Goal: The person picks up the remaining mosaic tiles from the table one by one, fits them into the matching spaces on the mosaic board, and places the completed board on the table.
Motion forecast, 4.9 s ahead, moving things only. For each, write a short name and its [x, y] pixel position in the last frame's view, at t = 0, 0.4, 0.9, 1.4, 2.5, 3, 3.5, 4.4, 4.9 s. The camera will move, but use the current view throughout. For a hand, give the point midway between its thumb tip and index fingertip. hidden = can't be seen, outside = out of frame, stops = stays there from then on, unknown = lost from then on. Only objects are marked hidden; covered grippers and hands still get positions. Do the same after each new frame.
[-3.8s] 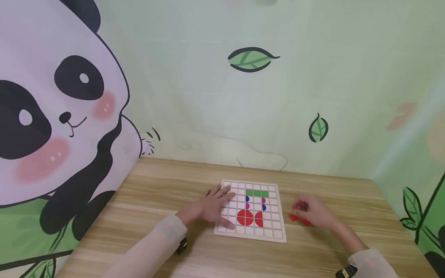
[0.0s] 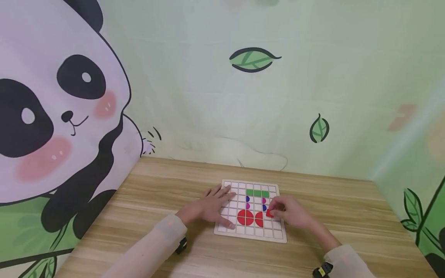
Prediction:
right hand: [263, 206] [261, 206] [261, 207] [261, 208] [271, 203] [284, 204] [293, 210] [296, 216] [289, 219]

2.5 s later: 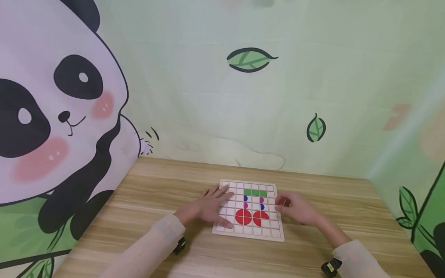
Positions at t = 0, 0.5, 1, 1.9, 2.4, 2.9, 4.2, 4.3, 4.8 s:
red quarter-circle mosaic tile: [303, 221] [303, 221] [303, 220] [296, 225] [295, 224] [297, 222] [296, 221] [296, 221] [291, 221]
right hand: [268, 202] [282, 203] [291, 209] [294, 215] [287, 218] [287, 218] [285, 217] [286, 217] [281, 214]

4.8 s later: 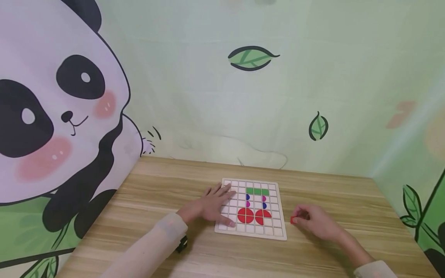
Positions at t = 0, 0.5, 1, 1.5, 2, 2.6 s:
red quarter-circle mosaic tile: [293, 220] [277, 218] [269, 218] [267, 219] [267, 220] hidden
right hand: [283, 213] [269, 211] [262, 211] [261, 213] [261, 215] unknown

